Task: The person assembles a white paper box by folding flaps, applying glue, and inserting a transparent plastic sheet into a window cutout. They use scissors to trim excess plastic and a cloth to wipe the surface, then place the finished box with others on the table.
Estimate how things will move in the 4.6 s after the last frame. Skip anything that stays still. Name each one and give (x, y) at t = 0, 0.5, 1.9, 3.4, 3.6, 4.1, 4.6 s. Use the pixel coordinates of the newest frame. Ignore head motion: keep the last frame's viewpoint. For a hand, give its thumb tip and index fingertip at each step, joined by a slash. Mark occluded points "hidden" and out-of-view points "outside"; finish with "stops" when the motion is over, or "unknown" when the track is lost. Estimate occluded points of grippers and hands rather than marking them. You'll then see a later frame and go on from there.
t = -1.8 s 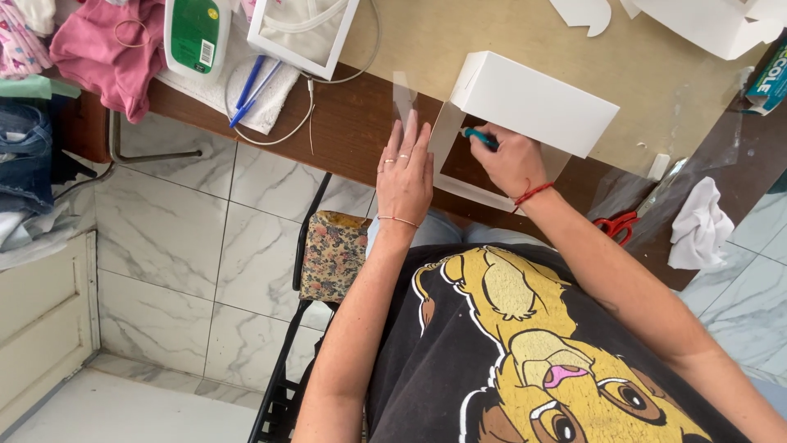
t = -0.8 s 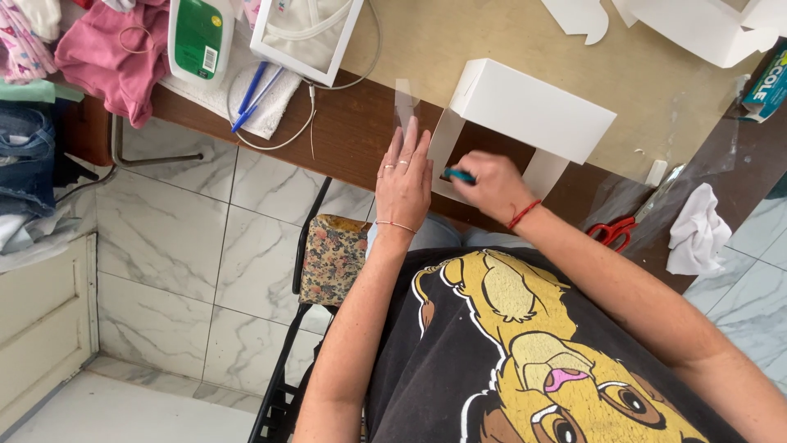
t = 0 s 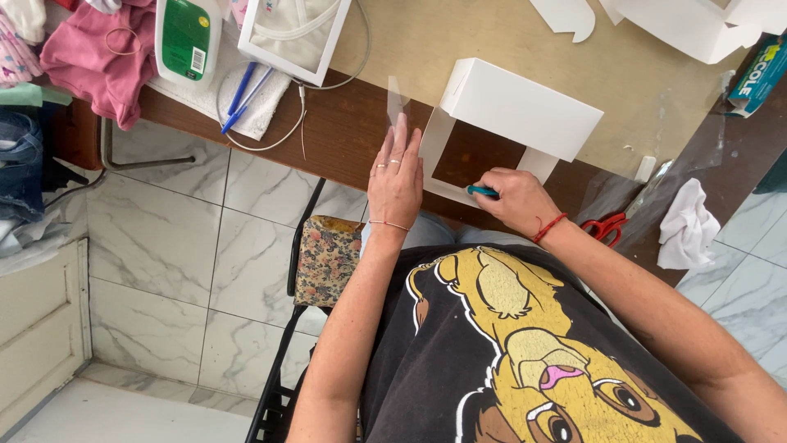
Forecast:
small teal glue tube: (483, 191) (494, 195) (488, 195) (531, 173) (536, 164) (516, 204) (536, 162)
right hand: (473, 193)/(479, 193) (485, 196)/(489, 198) (481, 199)/(486, 200) (539, 178)/(548, 188) (537, 169)/(544, 176) (508, 203)/(511, 208) (534, 165)/(535, 159)

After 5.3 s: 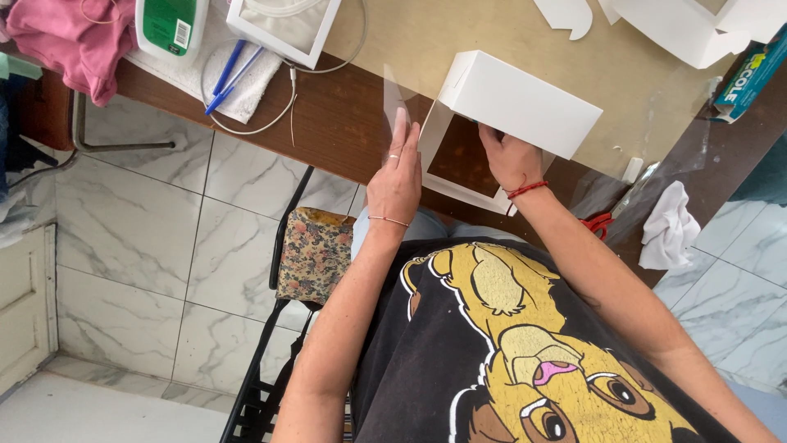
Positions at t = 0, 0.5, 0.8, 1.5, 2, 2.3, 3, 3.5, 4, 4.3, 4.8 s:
white paper box with window cutout: (498, 126) (504, 129) (506, 136) (509, 140) (509, 140) (511, 144) (512, 148) (520, 150) (572, 161) stops
small teal glue tube: (507, 139) (491, 128) (508, 141) (528, 152) (517, 165) (474, 180) (472, 196) (532, 217) (629, 160) (620, 152) (620, 152)
transparent plastic sheet: (396, 101) (399, 107) (398, 110) (403, 114) (407, 113) (416, 114) (418, 109) (423, 114) (429, 148) (441, 126) (510, 157)
left hand: (415, 153)/(420, 123) (412, 152)/(417, 120) (411, 152)/(417, 119) (411, 152)/(416, 121) (416, 154)/(422, 123) (418, 154)/(431, 125) (424, 153)/(434, 123) (429, 152)/(438, 121) (426, 178)/(375, 144) (460, 196)/(374, 146) (512, 202)/(505, 174)
right hand: (475, 111)/(489, 114) (508, 135)/(502, 120) (508, 136)/(513, 127) (523, 157)/(532, 170) (519, 163)/(525, 168) (461, 182)/(462, 178) (463, 199)/(469, 198) (511, 219)/(510, 216) (607, 155)/(617, 152) (617, 159)/(654, 159) (585, 251)/(582, 204)

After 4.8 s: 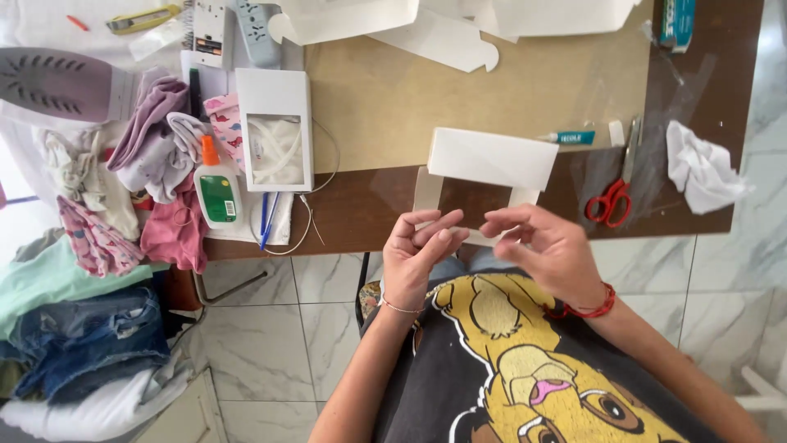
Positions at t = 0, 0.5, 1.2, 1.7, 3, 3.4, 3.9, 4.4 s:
transparent plastic sheet: (430, 203) (455, 210) (468, 208) (461, 204) stops
left hand: (446, 235)/(436, 215) (454, 245)/(454, 223) (400, 217)/(400, 203) (414, 217)/(408, 187) (412, 211)/(405, 183) stops
right hand: (492, 254)/(486, 217) (539, 223)/(507, 223) (517, 231)/(514, 218) (491, 207)/(487, 194) (510, 199)/(505, 199) (510, 186)/(504, 190) (508, 189)/(500, 188) (499, 189)/(492, 185)

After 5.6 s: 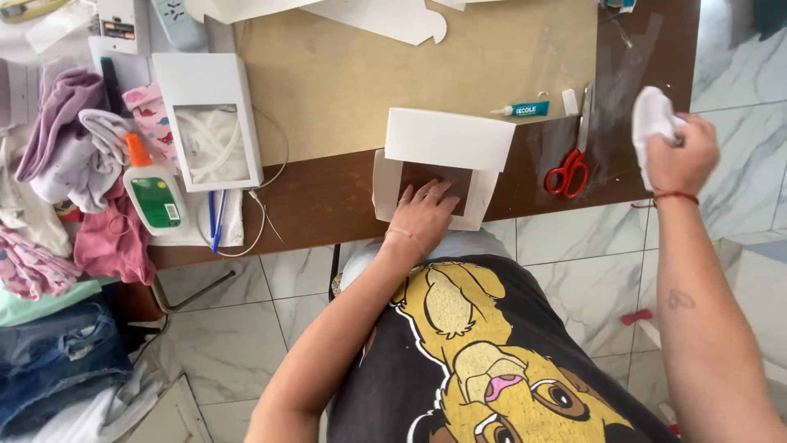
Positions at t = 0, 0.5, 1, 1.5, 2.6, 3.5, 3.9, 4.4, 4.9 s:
transparent plastic sheet: (435, 187) (432, 194) (437, 182) hidden (424, 191) (424, 188) (420, 193) (422, 189) (432, 180)
crumpled white cloth: (654, 128) (645, 187) (419, 179) hidden (440, 195) (445, 204) (487, 187) (493, 176) (451, 207)
left hand: (445, 213)/(455, 202) (450, 199)/(467, 173) (435, 204)/(421, 179) (427, 193)/(421, 173) (391, 228)/(359, 178) (402, 234)/(363, 174) (405, 233)/(363, 175) (406, 237)/(375, 176) (432, 208)/(437, 191)
right hand: (660, 134)/(668, 125) (658, 201)/(641, 152) (433, 195)/(415, 178) (429, 181)/(419, 162) (397, 212)/(388, 209) (411, 226)/(417, 220) (454, 216)/(451, 219) (458, 198)/(457, 200) (450, 206)/(451, 203)

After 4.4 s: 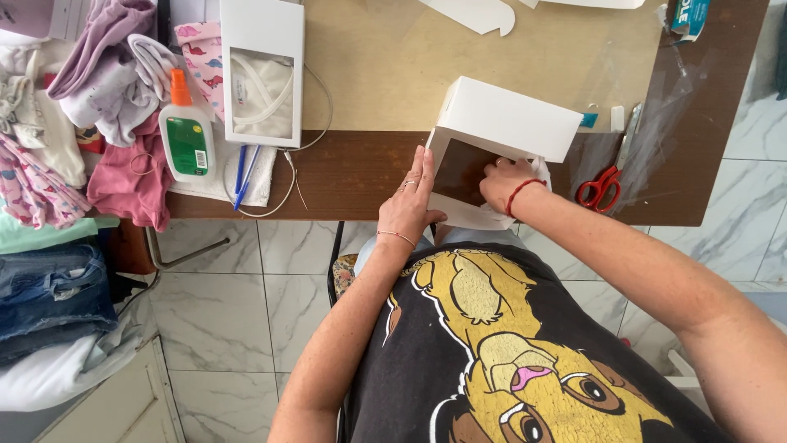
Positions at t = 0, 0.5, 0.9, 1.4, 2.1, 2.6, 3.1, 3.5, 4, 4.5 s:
transparent plastic sheet: (475, 174) (480, 168) (479, 171) hidden hidden (491, 167) (475, 179) (472, 180) (479, 179) (500, 178)
crumpled white cloth: (536, 176) (497, 198) (521, 203) (499, 225) (517, 231) (465, 174) (482, 195) (481, 205) (657, 217) (701, 160)
left hand: (446, 221)/(430, 153) (475, 196)/(484, 180) (487, 185)/(510, 166) (487, 183)/(502, 169) (498, 183)/(512, 165) (445, 220)/(448, 164) (431, 182)/(436, 174) (424, 190)/(434, 174) (419, 192)/(440, 173) (443, 214)/(437, 211)
right hand: (498, 192)/(495, 195) (496, 197)/(496, 194) (514, 215)/(522, 198) (492, 189)/(503, 179) (499, 193)/(504, 191) (461, 197)/(460, 192) (451, 198)/(450, 202) (487, 211)/(483, 210) (672, 211)/(653, 207) (650, 187)/(663, 160)

